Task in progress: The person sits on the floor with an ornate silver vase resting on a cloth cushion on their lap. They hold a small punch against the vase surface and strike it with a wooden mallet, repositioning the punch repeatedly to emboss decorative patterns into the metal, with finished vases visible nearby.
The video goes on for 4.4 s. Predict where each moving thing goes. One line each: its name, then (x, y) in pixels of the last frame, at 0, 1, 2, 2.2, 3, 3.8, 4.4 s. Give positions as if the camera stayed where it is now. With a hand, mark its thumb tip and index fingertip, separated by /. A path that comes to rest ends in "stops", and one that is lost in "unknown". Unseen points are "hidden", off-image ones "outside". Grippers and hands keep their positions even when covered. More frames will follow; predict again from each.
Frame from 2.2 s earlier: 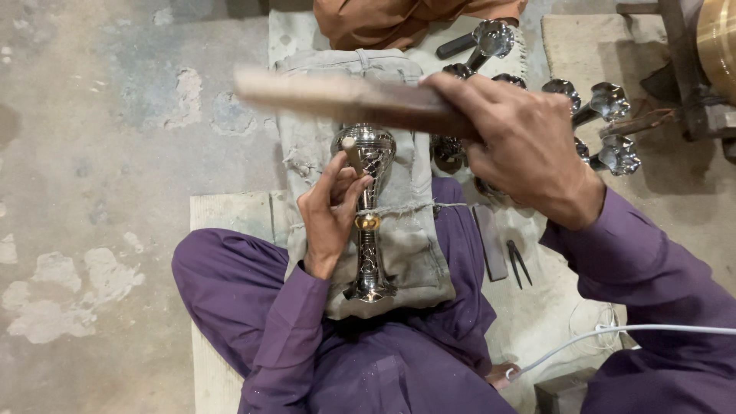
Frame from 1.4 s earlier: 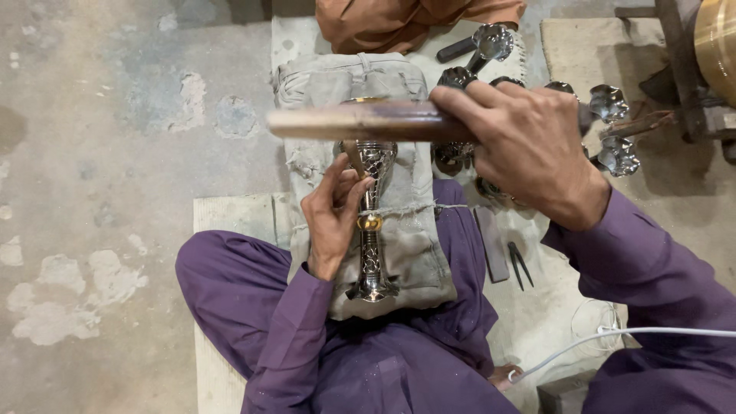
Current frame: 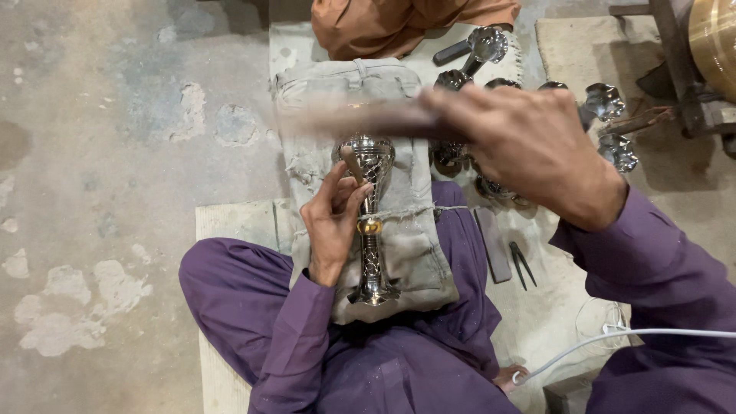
flat wooden mallet stick: (414, 120) (416, 122) (395, 96) (414, 118) (395, 94) (419, 121) (413, 105)
right hand: (465, 126)/(430, 89) (465, 124)/(423, 96) (467, 125)/(437, 72) (470, 121)/(428, 96) (470, 136)/(441, 77) (476, 135)/(441, 93) (484, 126)/(458, 81)

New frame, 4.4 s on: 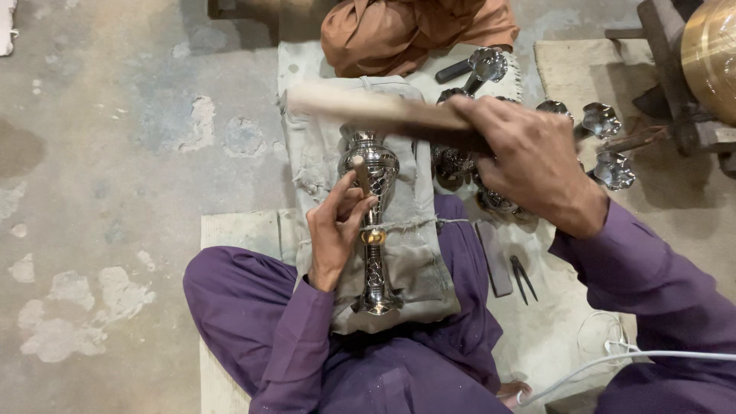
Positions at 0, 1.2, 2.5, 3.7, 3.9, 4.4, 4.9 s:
flat wooden mallet stick: (416, 120) (440, 146) (425, 126) (422, 138) (421, 121) (432, 135) (426, 126)
right hand: (486, 141)/(461, 98) (490, 153)/(454, 133) (472, 158)/(447, 106) (463, 145)/(418, 116) (462, 147)/(431, 100) (480, 135)/(429, 105) (468, 135)/(431, 106)

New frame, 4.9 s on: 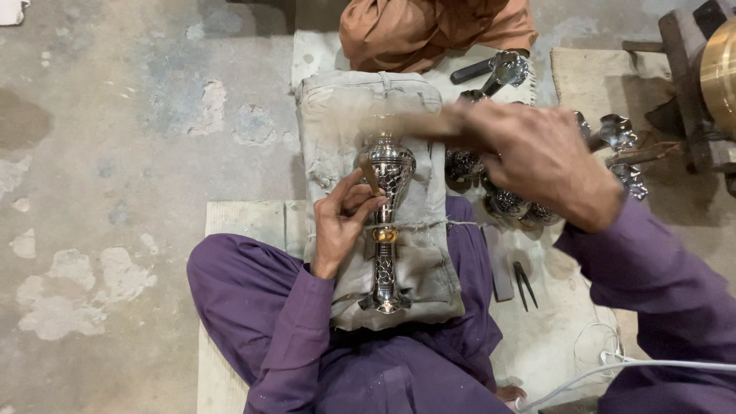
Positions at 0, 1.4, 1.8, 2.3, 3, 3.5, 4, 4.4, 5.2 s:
flat wooden mallet stick: (443, 127) (443, 143) (443, 137) (435, 134) (448, 160) (363, 315) (341, 318) (397, 266) (464, 170)
small punch: (369, 174) (364, 179) (364, 174) (359, 173) (354, 190) (314, 227) (308, 221) (312, 197) (399, 185)
left hand: (375, 198)/(365, 166) (370, 202)/(363, 169) (368, 199)/(357, 169) (365, 199)/(354, 168) (357, 201)/(352, 179) (343, 242)/(317, 218) (337, 230)/(306, 207) (333, 219)/(312, 192) (382, 207)/(398, 172)
right hand: (485, 138)/(451, 107) (494, 167)/(469, 122) (477, 160)/(459, 116) (480, 148)/(461, 103) (474, 168)/(457, 136) (405, 315)/(387, 290) (382, 302)/(372, 289) (422, 289)/(420, 268) (471, 227)/(489, 189)

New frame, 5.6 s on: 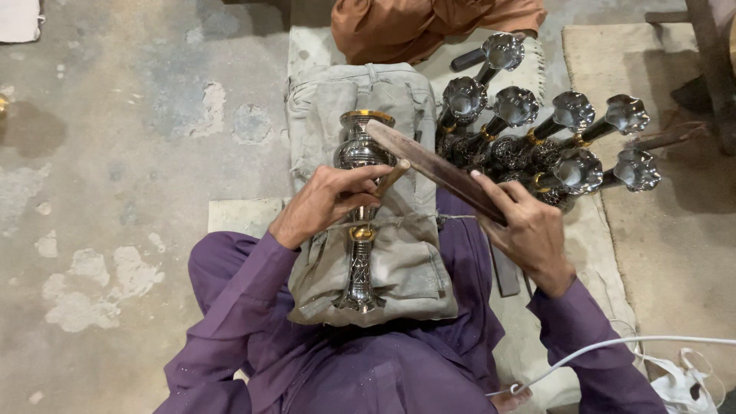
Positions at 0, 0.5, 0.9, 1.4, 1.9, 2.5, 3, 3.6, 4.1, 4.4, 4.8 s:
flat wooden mallet stick: (443, 173) (461, 145) (453, 168) (451, 172) (485, 143) (451, 171) (478, 156) (457, 167) (455, 172) (469, 164) (486, 160)
right hand: (477, 213)/(477, 171) (488, 190)/(490, 149) (494, 200)/(489, 155) (489, 192)/(487, 151) (490, 188)/(495, 147) (483, 200)/(489, 158) (487, 192)/(491, 154) (490, 191)/(496, 155) (495, 193)/(497, 159) (502, 188)/(502, 156) (505, 196)/(504, 163)

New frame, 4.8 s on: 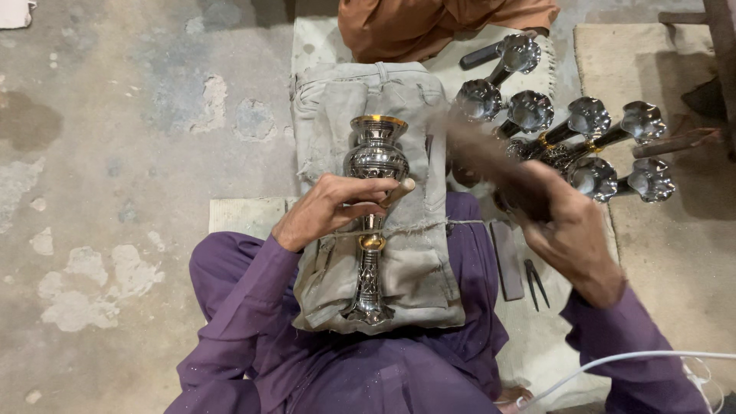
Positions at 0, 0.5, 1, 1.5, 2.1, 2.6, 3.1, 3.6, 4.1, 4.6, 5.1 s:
flat wooden mallet stick: (497, 164) (495, 158) (488, 164) (485, 177) (497, 194) (504, 184) (506, 167) (502, 169) (516, 167) (498, 176) (486, 188)
small punch: (398, 193) (398, 194) (400, 192) (397, 197) (373, 178) (410, 184) stops
left hand: (380, 214)/(397, 179) (381, 215)/(397, 180) (385, 215)/(400, 180) (383, 215)/(396, 184) (369, 202)/(374, 166) (387, 209)/(409, 172) stops
right hand: (515, 202)/(515, 169) (526, 196)/(530, 162) (528, 200)/(536, 159) (539, 207)/(542, 167) (492, 241)/(515, 196) (457, 252)/(466, 238) (490, 216)/(508, 179) (492, 214)/(505, 175) (497, 210)/(509, 184) (502, 215)/(504, 194) (508, 217)/(508, 196)

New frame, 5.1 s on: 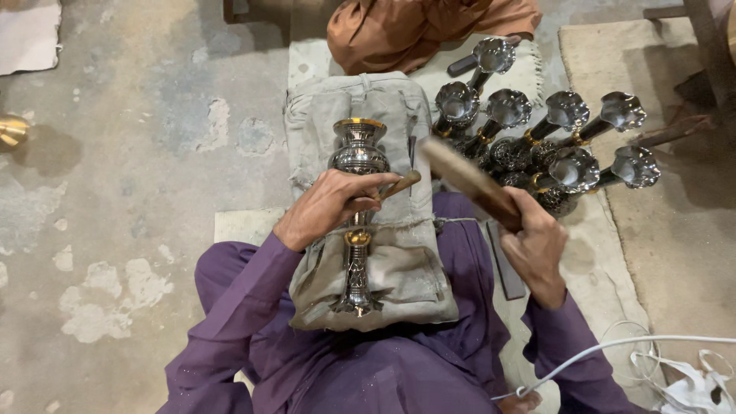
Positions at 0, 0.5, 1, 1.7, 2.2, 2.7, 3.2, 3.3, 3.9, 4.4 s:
flat wooden mallet stick: (477, 187) (465, 196) (457, 203) (354, 315) (343, 331) (486, 243) (466, 158) (463, 152) (441, 141) (444, 145)
small punch: (399, 185) (396, 189) (393, 191) (329, 225) (326, 230) (334, 167) (375, 169) stops
left hand: (378, 209)/(397, 174) (375, 212)/(397, 176) (369, 212)/(390, 180) (349, 248)/(331, 212) (350, 248)/(330, 219) (343, 195)/(334, 158) (363, 193)/(370, 156) stops
right hand: (502, 214)/(499, 193) (503, 217)/(497, 195) (495, 229)/(488, 199) (395, 318)/(379, 290) (379, 320)/(366, 301) (418, 269)/(433, 259) (463, 227)/(483, 184) (469, 216)/(490, 172) (481, 188)/(478, 134) (484, 188)/(484, 139)

